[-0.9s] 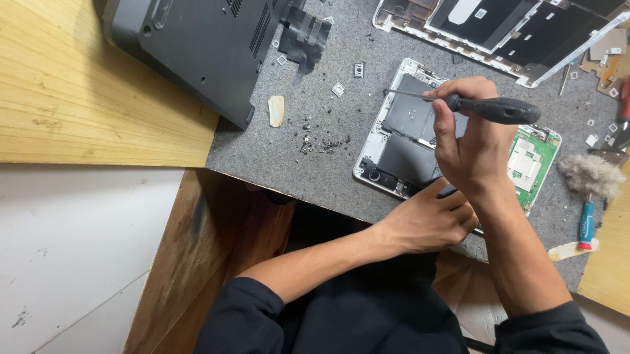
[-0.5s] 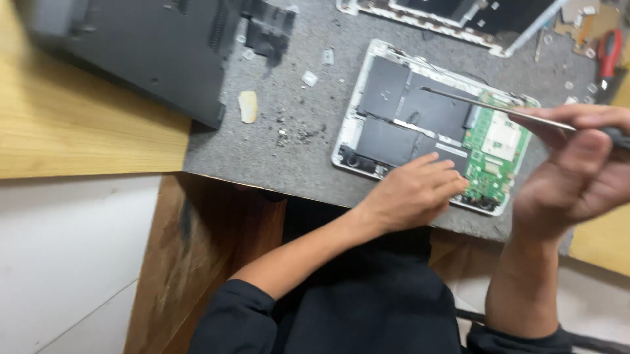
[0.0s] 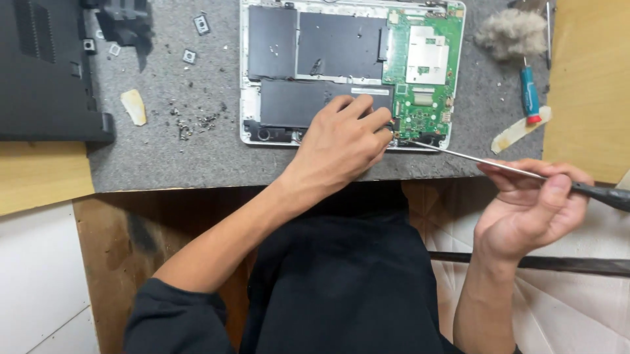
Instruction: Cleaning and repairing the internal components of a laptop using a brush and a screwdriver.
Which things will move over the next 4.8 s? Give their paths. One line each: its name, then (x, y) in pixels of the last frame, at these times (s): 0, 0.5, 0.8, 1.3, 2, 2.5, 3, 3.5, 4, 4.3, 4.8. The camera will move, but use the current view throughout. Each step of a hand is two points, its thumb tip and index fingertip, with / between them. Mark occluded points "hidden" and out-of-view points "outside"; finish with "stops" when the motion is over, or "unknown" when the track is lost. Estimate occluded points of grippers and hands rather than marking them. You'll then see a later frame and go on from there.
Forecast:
long screwdriver with black handle: (537, 177) (512, 164) (509, 164) (504, 163) (415, 145) (415, 143) (366, 103) (242, 89) (242, 89) (345, 10) (490, 166)
left hand: (382, 135)/(374, 142) (394, 133)/(378, 135) (394, 133)/(383, 134) (394, 131)/(392, 128) (392, 140)/(378, 133) (389, 143)/(378, 134) (374, 137)/(371, 130) (371, 132)/(368, 137) (374, 140)/(362, 148) (381, 143)/(371, 146) (377, 145)/(374, 140)
right hand: (560, 176)/(550, 170) (530, 162)/(521, 161) (529, 163)/(521, 162) (524, 163)/(516, 156) (395, 138)/(407, 140) (396, 136)/(404, 136) (351, 121)/(351, 118) (221, 105)/(228, 106) (223, 102)/(229, 102) (331, 58)/(330, 46) (457, 176)/(467, 163)

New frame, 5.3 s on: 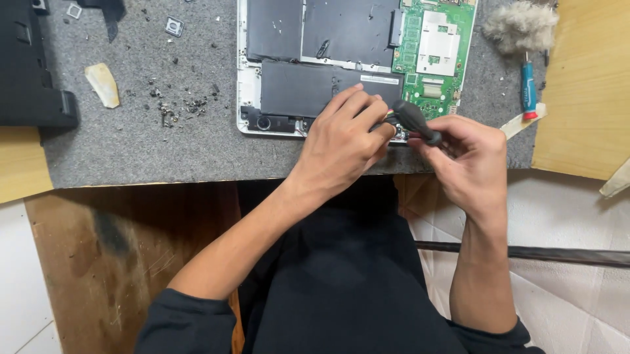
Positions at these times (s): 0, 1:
right hand: (412, 140)/(420, 134) (402, 131)/(407, 132)

